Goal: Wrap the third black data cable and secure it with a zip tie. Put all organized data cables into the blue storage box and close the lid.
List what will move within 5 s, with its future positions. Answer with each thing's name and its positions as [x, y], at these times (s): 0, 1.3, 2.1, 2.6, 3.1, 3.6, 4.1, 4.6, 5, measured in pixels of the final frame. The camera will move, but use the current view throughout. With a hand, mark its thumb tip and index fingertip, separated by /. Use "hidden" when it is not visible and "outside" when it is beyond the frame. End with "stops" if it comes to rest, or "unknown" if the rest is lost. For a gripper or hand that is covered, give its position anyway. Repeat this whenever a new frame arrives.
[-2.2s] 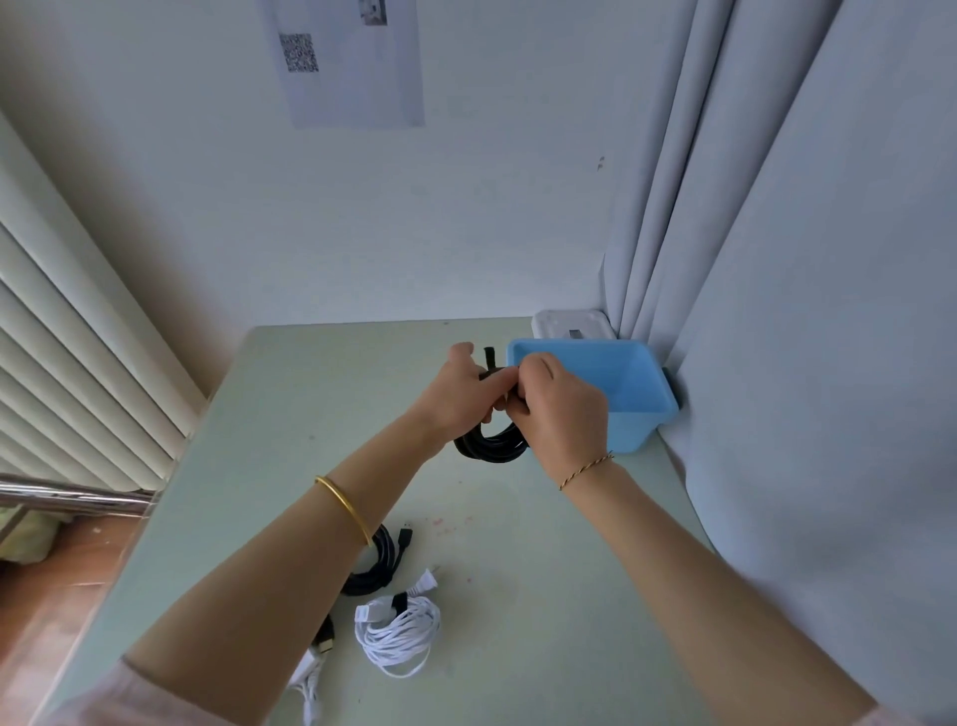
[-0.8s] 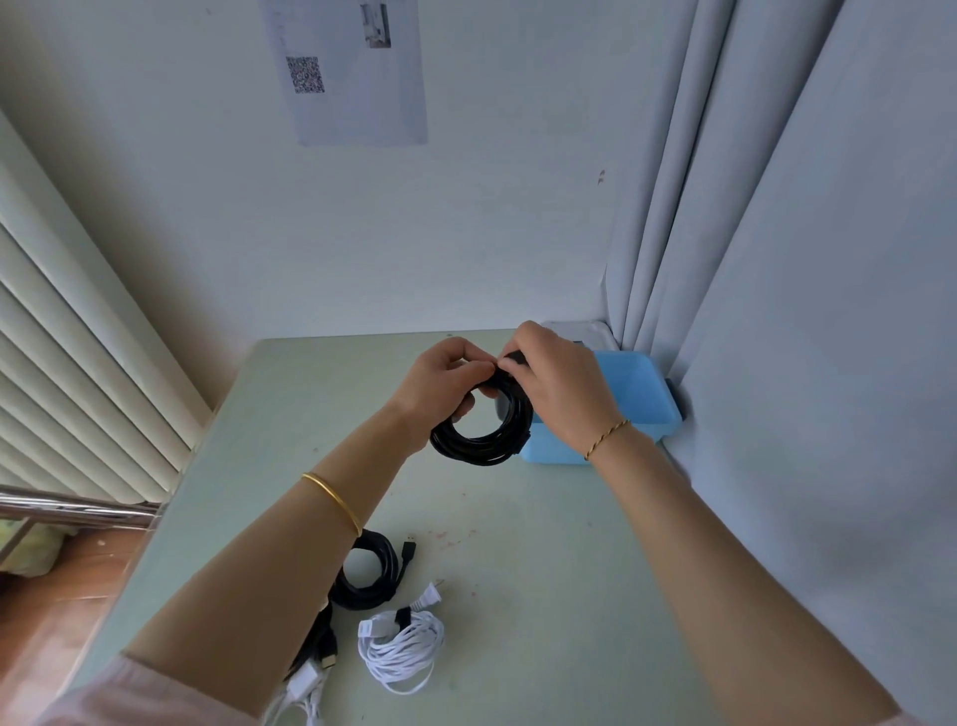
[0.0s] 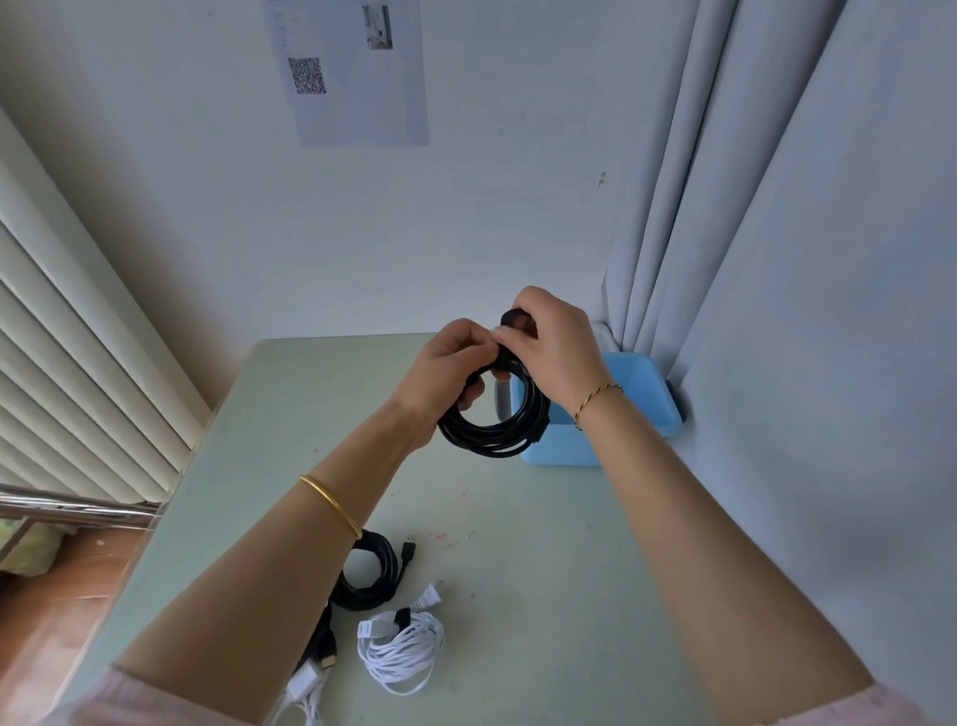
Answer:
coiled black USB cable: [495, 407] [499, 415] [479, 393] [484, 391] [482, 385] [495, 407] [489, 416] [502, 435] [572, 441]
blue storage box: [621, 404] [621, 404] [621, 404] [621, 404] [621, 404] [621, 404] [621, 404] [621, 404] [592, 378]
left hand: [490, 349]/[492, 353] [501, 372]/[494, 331] [483, 351]/[481, 348] [483, 356]/[487, 356] [479, 344]/[483, 346] [485, 362]/[490, 362] [491, 384]/[488, 335] [509, 403]/[494, 343] [505, 414]/[527, 401]
right hand: [497, 326]/[516, 330] [497, 339]/[520, 370] [515, 382]/[488, 357] [509, 379]/[483, 374] [494, 351]/[479, 345] [493, 339]/[486, 343] [492, 351]/[506, 337] [541, 365]/[521, 391] [586, 419]/[585, 423]

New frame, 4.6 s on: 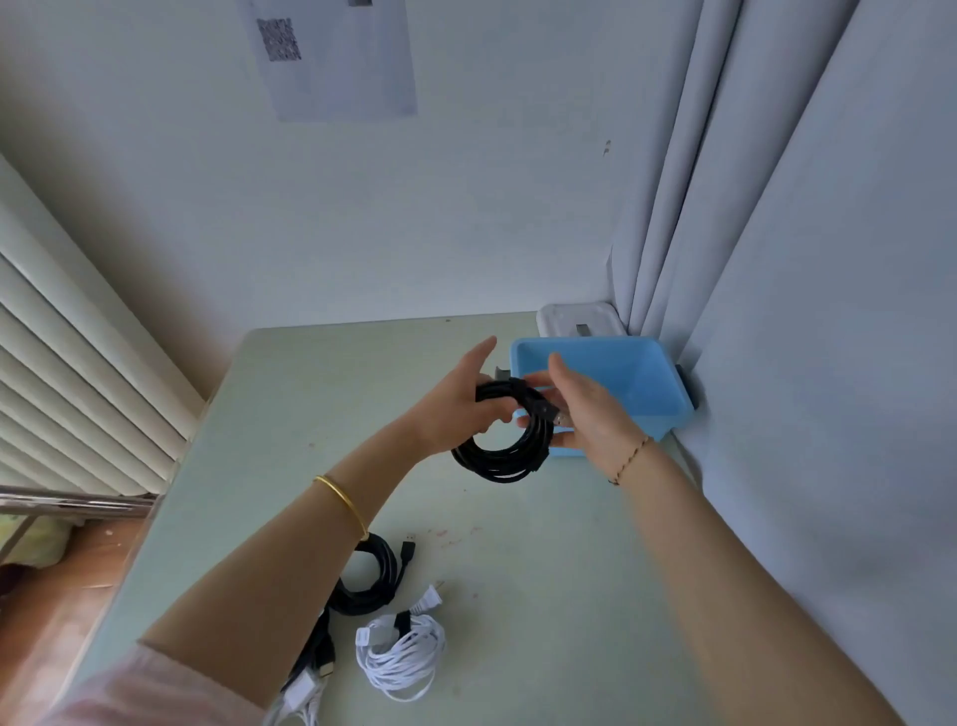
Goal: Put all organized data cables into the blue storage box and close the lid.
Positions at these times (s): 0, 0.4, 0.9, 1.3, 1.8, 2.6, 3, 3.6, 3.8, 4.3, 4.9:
coiled black USB cable: [502, 431] [577, 426] [538, 426] [439, 460] [463, 448] [535, 424] [516, 474] [524, 478] stops
small coiled black cable: [365, 575] [365, 575] [365, 575] [365, 575] [358, 565] [470, 460] [460, 483] [443, 486] stops
black and white cable bundle: [314, 647] [314, 647] [314, 647] [314, 647] [314, 647] [314, 647] [314, 647] [314, 647] [314, 647] [283, 634] [293, 628]
white cable coil with black strap: [401, 651] [401, 651] [401, 651] [401, 651] [401, 651] [401, 651] [401, 651] [401, 651] [401, 651] [403, 655] [385, 639]
blue storage box: [604, 389] [598, 374] [531, 427] [489, 461] stops
left hand: [508, 400]/[491, 334] [506, 408]/[528, 393] [462, 468]/[472, 459] [351, 489]/[366, 479] [346, 541]/[345, 531] [458, 448]/[443, 444] [439, 467]/[443, 467] [438, 440]/[437, 449] [374, 508]/[371, 517] [260, 619]/[280, 554] [285, 628]/[293, 569]
right hand: [543, 359]/[521, 387] [592, 413]/[591, 417] [554, 410]/[554, 415] [460, 439]/[460, 443] [489, 432]/[488, 437] [545, 402]/[554, 412] [536, 446]/[526, 437] [462, 462]/[459, 468] [422, 496]/[419, 499] [392, 633]/[392, 634] [387, 622]/[386, 601]

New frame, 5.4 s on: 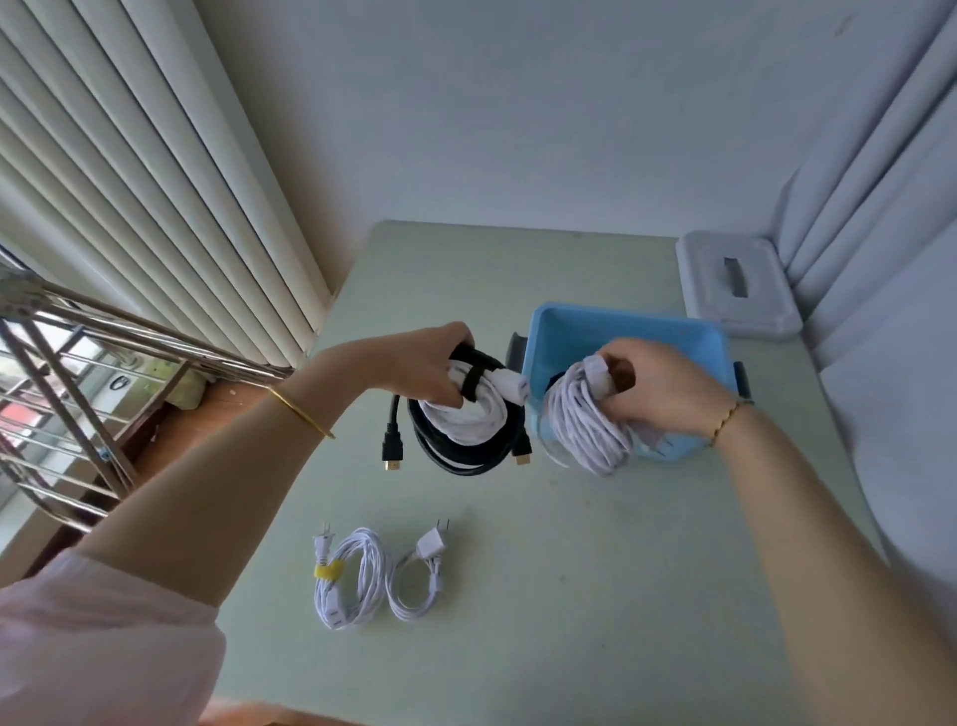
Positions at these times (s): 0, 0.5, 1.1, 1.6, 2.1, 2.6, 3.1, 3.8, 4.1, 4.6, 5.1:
black and white cable bundle: [468, 409] [626, 337] [601, 356] [598, 381] [592, 377] [580, 376] stops
white cable coil with black strap: [589, 416] [743, 343] [682, 347] [658, 387] [655, 382] [654, 384] [654, 384] hidden hidden hidden hidden
white cable coil with yellow strap: [348, 576] [348, 576] [348, 576] [348, 576] [348, 576] [348, 576] [379, 555] [598, 357] [592, 370] stops
small white charger cable: [416, 578] [416, 578] [416, 578] [416, 578] [416, 578] [416, 578] [453, 543] [674, 375] [665, 387] stops
white lid with gray handle: [737, 281] [737, 281] [737, 281] [737, 281] [737, 281] [737, 281] [737, 281] [737, 281] [737, 281] [740, 278] [744, 319]
left hand: [454, 398]/[472, 358] [622, 317]/[597, 323] [593, 345]/[572, 352] [581, 370]/[557, 347] [593, 356]/[579, 326] [367, 462]/[377, 449] [380, 524]/[376, 513] [591, 336]/[582, 328] [610, 323]/[594, 308] [578, 273]/[588, 278] [569, 272]/[582, 276]
right hand: [583, 408]/[594, 387] [756, 329]/[781, 330] [697, 338]/[719, 328] [677, 359]/[675, 349] [677, 358]/[675, 366] [426, 498]/[416, 484] [464, 511]/[456, 510] [711, 357]/[729, 359] [737, 293]/[738, 297] [696, 335]/[703, 305] [713, 343]/[729, 343]

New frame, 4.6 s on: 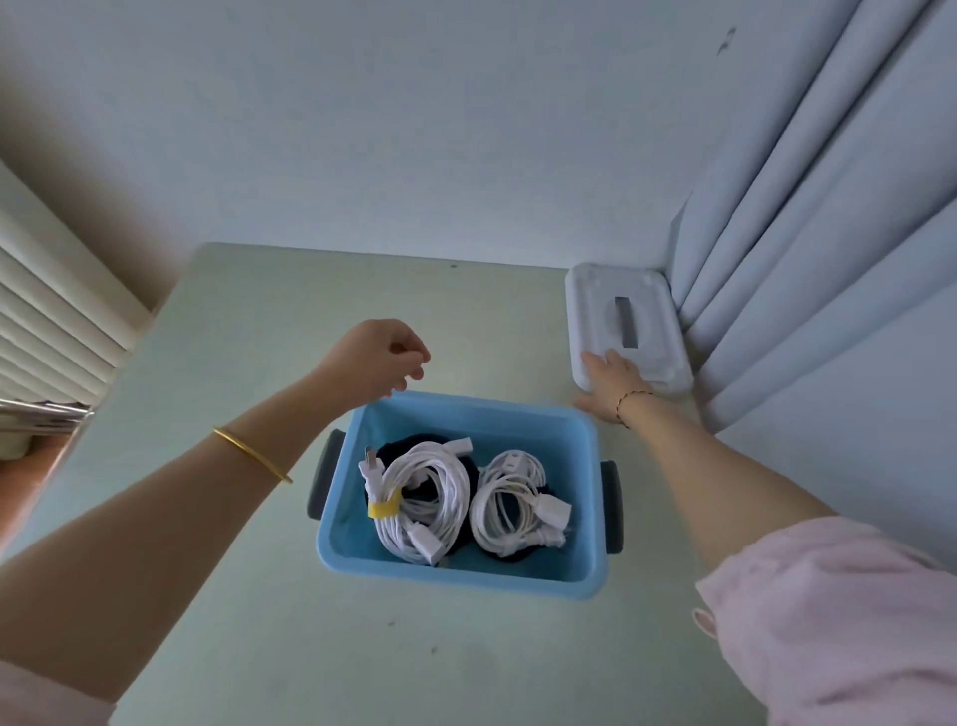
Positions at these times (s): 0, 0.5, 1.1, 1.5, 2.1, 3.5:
white lid with gray handle: [627, 326] [630, 375] [641, 392] [642, 393] [643, 308] [475, 469]
left hand: [411, 353]/[426, 359] [398, 352]/[417, 356] [417, 351]/[439, 355] [423, 349]/[445, 354] [390, 300]/[396, 291] [368, 462]/[340, 478]
right hand: [576, 402]/[585, 362] [592, 415]/[611, 411] [626, 440]/[627, 395] [620, 408]/[628, 371] [647, 305]/[656, 289] [573, 468]/[591, 507]

